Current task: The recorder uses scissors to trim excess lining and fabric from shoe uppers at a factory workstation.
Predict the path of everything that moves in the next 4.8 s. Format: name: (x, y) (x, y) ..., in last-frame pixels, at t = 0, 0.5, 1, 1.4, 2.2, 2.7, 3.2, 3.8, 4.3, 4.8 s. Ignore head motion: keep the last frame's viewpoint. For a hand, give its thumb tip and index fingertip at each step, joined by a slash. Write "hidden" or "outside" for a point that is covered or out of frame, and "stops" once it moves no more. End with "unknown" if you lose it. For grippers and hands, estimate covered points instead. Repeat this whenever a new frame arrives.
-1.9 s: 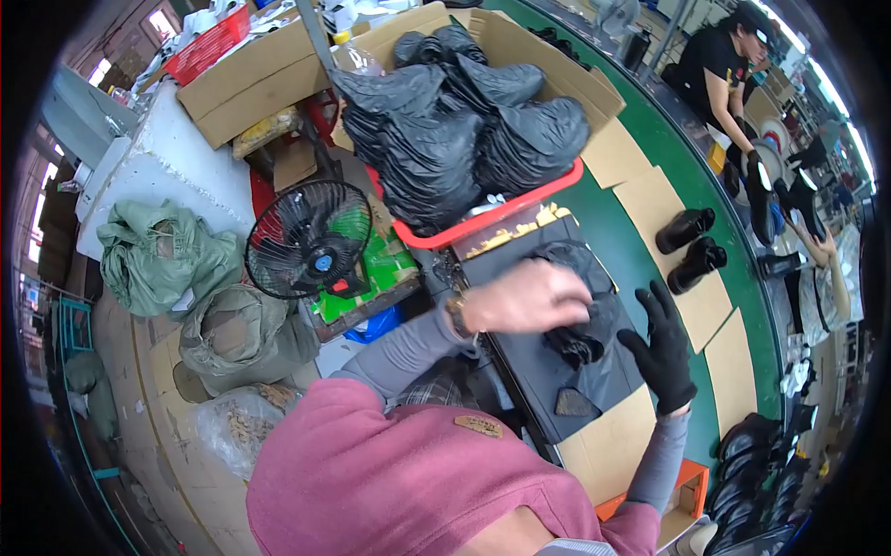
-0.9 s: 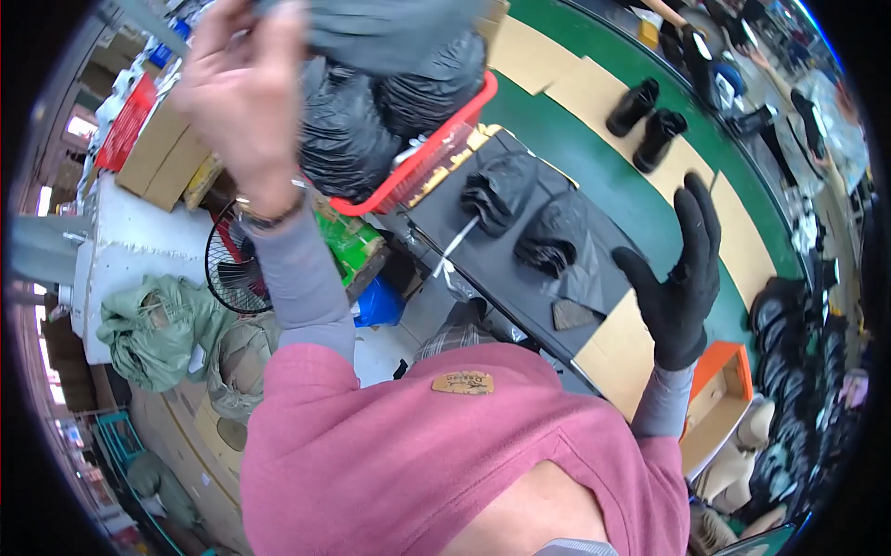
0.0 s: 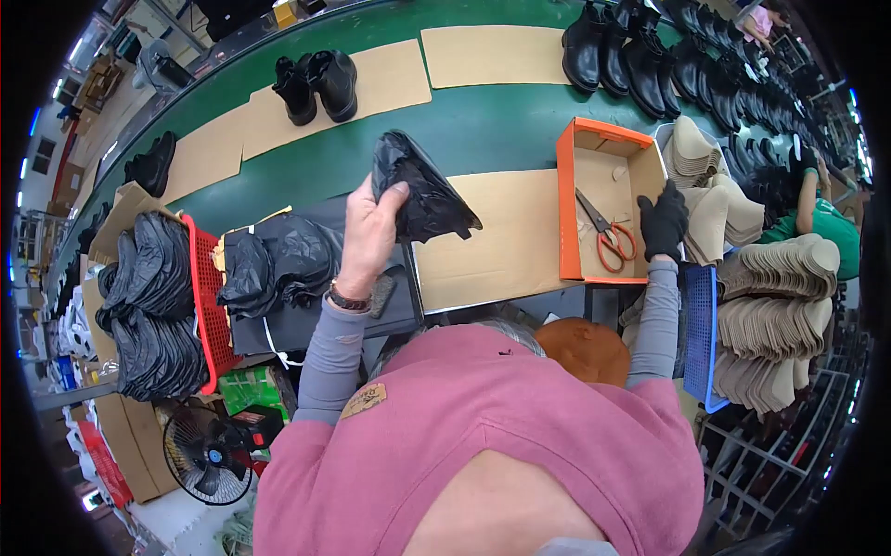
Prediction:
black paper-wrapped shoe insert: (420, 192) (418, 197) (450, 206) (440, 192) (415, 174) (429, 182) (452, 210) (466, 266) (469, 285) (448, 260)
orange shoebox: (610, 203) (561, 199) (479, 218) stops
left hand: (404, 186)/(411, 170) (405, 196)/(408, 164) (442, 200)/(431, 145) (448, 215)/(430, 137) (400, 187)/(404, 136) (407, 182)/(412, 138) (412, 197)/(438, 145) (423, 277)/(465, 216) (441, 278)/(462, 219) (422, 225)/(416, 157)
right hand: (645, 197)/(671, 182) (614, 221)/(618, 211) (461, 211)/(471, 161) (462, 209)/(457, 182) (445, 207)/(451, 183) (439, 207)/(435, 178) (540, 192)/(542, 173) (493, 224)/(492, 210) (478, 225)/(472, 211) (482, 255)/(482, 230)

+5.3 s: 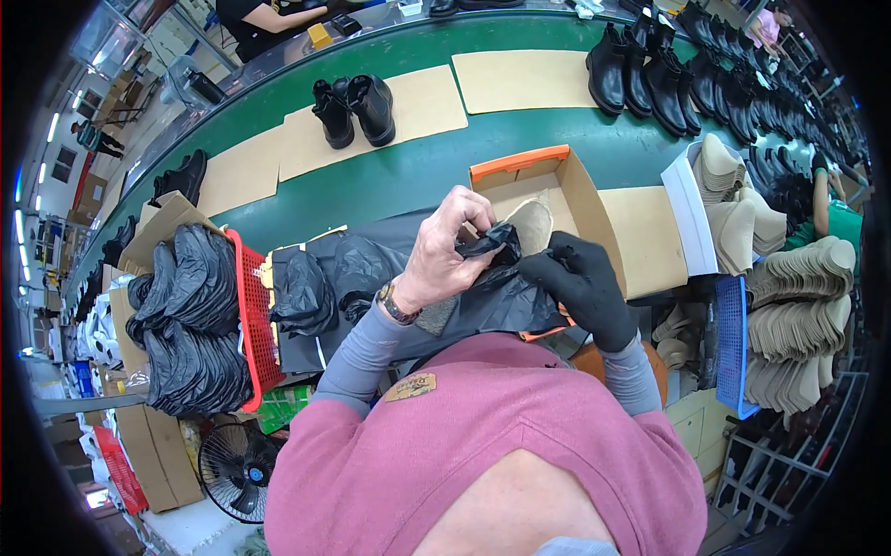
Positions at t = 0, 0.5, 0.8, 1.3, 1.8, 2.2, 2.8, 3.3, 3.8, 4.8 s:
black paper-wrapped shoe insert: (512, 264) (499, 256) (495, 223) (485, 269) (491, 263) (489, 262) (481, 261) (506, 264) stops
orange-handled scissors: (557, 288) (557, 288) (557, 288) (550, 274) (546, 267) (549, 267) (571, 271) (586, 295) (576, 302) (574, 297)
left hand: (496, 245)/(483, 224) (484, 239)/(459, 229) (490, 251)/(480, 221) (464, 256)/(473, 230) (470, 244)/(470, 224) (468, 241)/(467, 224) (458, 238)/(458, 221) (491, 242)/(491, 231) stops
right hand: (535, 279)/(530, 266) (515, 266)/(522, 239) (500, 291)/(510, 269) (533, 265)/(524, 251) (565, 282)/(565, 262) (566, 280)/(564, 254) (575, 282)/(586, 295) (589, 338)/(584, 310) (584, 344)/(582, 319) (572, 332)/(585, 318)

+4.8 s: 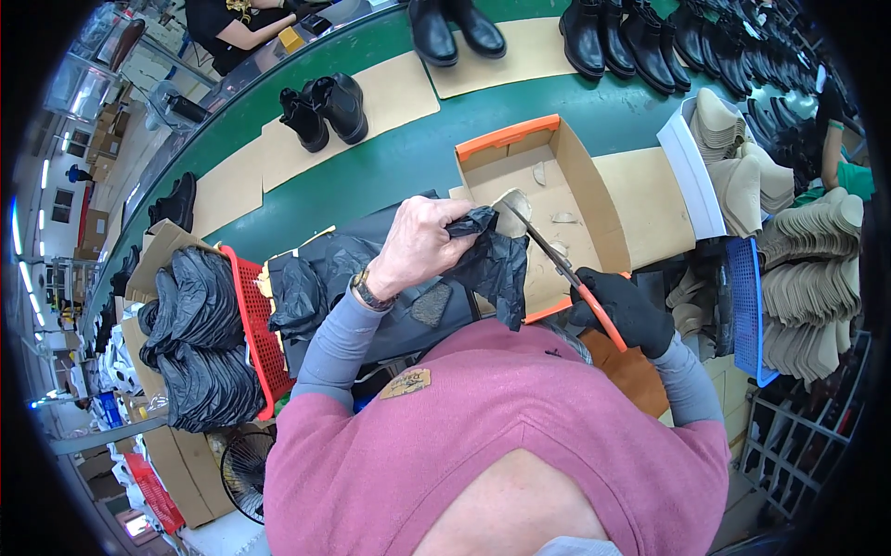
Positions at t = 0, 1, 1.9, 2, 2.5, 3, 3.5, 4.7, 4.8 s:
black paper-wrapped shoe insert: (493, 253) (502, 258) (495, 272) (496, 272) (499, 276) (504, 278) (509, 275) (498, 292) (495, 285)
orange-handled scissors: (569, 275) (571, 279) (562, 290) (562, 289) (558, 284) (557, 282) (559, 277) (571, 244) (571, 244)
left hand: (474, 230)/(475, 218) (480, 237)/(481, 224) (483, 252)/(489, 236) (480, 252)/(482, 237) (485, 256)/(486, 239) (489, 256)/(484, 248) (498, 254)/(489, 247) (505, 269)/(536, 207) (500, 264)/(513, 172)
right hand: (570, 314)/(584, 296) (571, 327)/(571, 289) (549, 332)/(567, 312) (546, 329)/(567, 311) (554, 324)/(553, 305) (548, 326)/(555, 306) (550, 318)/(554, 299) (531, 234)/(517, 224) (501, 255)/(482, 214)

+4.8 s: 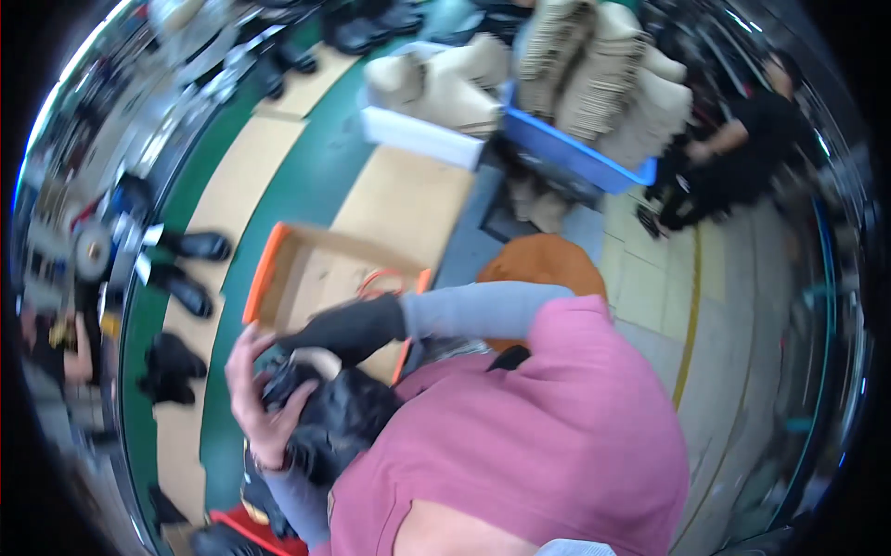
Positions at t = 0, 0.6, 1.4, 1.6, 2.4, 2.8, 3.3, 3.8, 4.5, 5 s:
black paper-wrapped shoe insert: (327, 396) (319, 379) (299, 412) (318, 367) (279, 365) (271, 366) (270, 365) (247, 350) (233, 417) (247, 481)
left hand: (313, 382)/(249, 333) (303, 371)/(277, 339) (276, 369)/(278, 343) (262, 354)/(266, 336) (274, 339)/(240, 312) (249, 346)/(232, 320) (270, 347)/(253, 321) (235, 388)/(245, 345) (249, 434)/(225, 413) (270, 501)/(240, 487)
right hand: (317, 371)/(281, 358) (293, 321)/(295, 313) (303, 402)/(291, 386) (288, 344)/(269, 323) (306, 353)/(260, 341) (314, 343)/(280, 351) (311, 333)/(284, 322) (282, 354)/(254, 353) (219, 373)/(199, 355) (210, 429)/(205, 429)

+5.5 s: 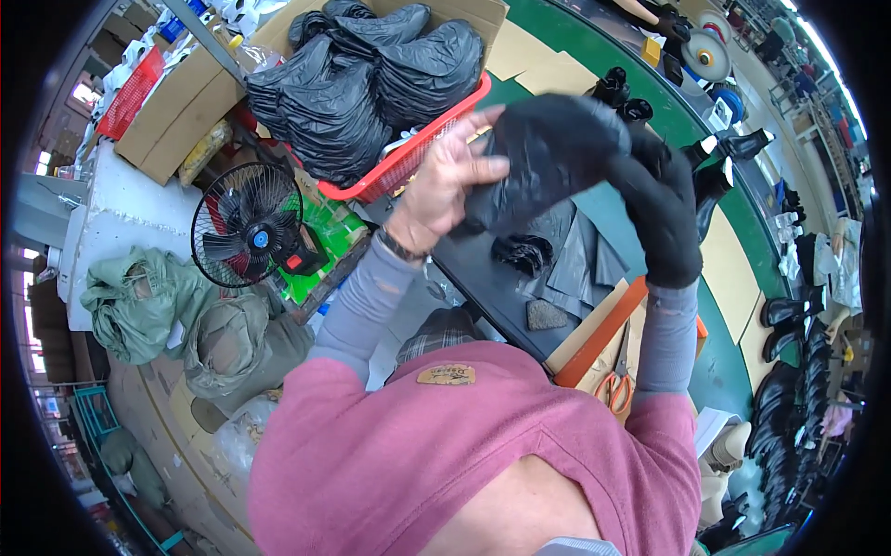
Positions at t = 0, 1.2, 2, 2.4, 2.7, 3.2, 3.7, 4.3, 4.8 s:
black paper-wrapped shoe insert: (543, 156) (483, 195) (488, 176) stops
black paper-wrapped shoe insert: (288, 76) (288, 76) (296, 67) (320, 63) (402, 32) (667, 264) (678, 320) (677, 329) (636, 344)
left hand: (504, 165)/(507, 113) (495, 233)/(475, 176) (317, 77)/(297, 75) (355, 68)/(322, 40) (460, 43)/outside (642, 278)/(672, 250) (653, 314)/(696, 284) (654, 310)/(705, 307) (639, 311)/(654, 315)
right hand: (611, 162)/(601, 145) (495, 177)/(483, 159) (571, 175)/(571, 154) (585, 192)/(582, 167) (566, 244)/(622, 170) (657, 297)/(690, 265) (669, 342)/(711, 324) (689, 359)/(710, 350) (666, 391)/(666, 383)

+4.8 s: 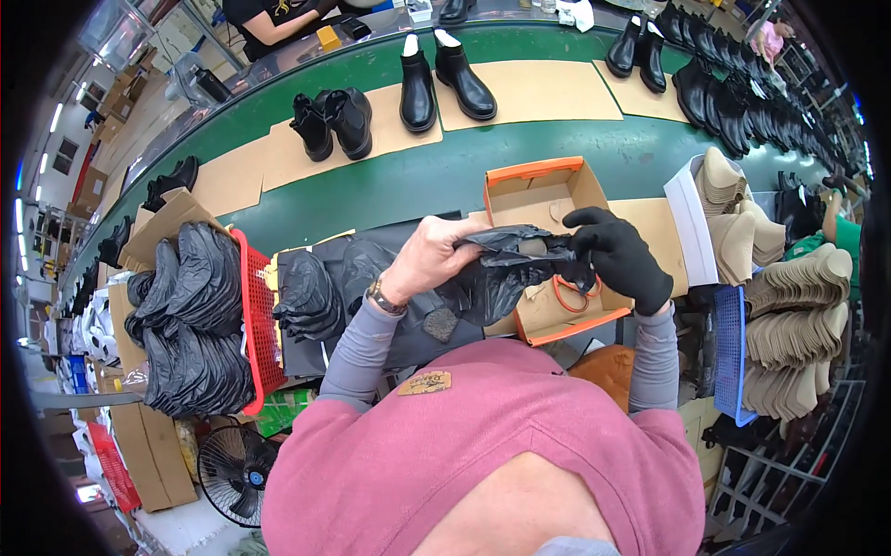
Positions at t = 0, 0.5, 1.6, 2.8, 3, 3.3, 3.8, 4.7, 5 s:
orange-handled scissors: (568, 288) (568, 288) hidden (555, 269) (557, 269) (580, 263) (596, 300) (587, 300) (585, 298)
black paper-wrapped shoe insert: (515, 260) (519, 236) (514, 262) (506, 278) (506, 276) (500, 262) (518, 267) stops
left hand: (475, 247)/(489, 234) (468, 226)/(468, 204) (478, 237)/(464, 219) (470, 253)/(502, 221) (466, 255)/(501, 226) (460, 240)/(478, 208) (489, 237)/(498, 220) (491, 248)/(507, 226) (489, 249)/(509, 228)
right hand: (586, 254)/(577, 250) (576, 258)/(562, 243) (534, 252)/(522, 202) (568, 284)/(574, 264) (567, 285)/(576, 268) (577, 289)/(580, 289) (607, 348)/(592, 319) (571, 339)/(594, 321) (581, 342)/(578, 319)

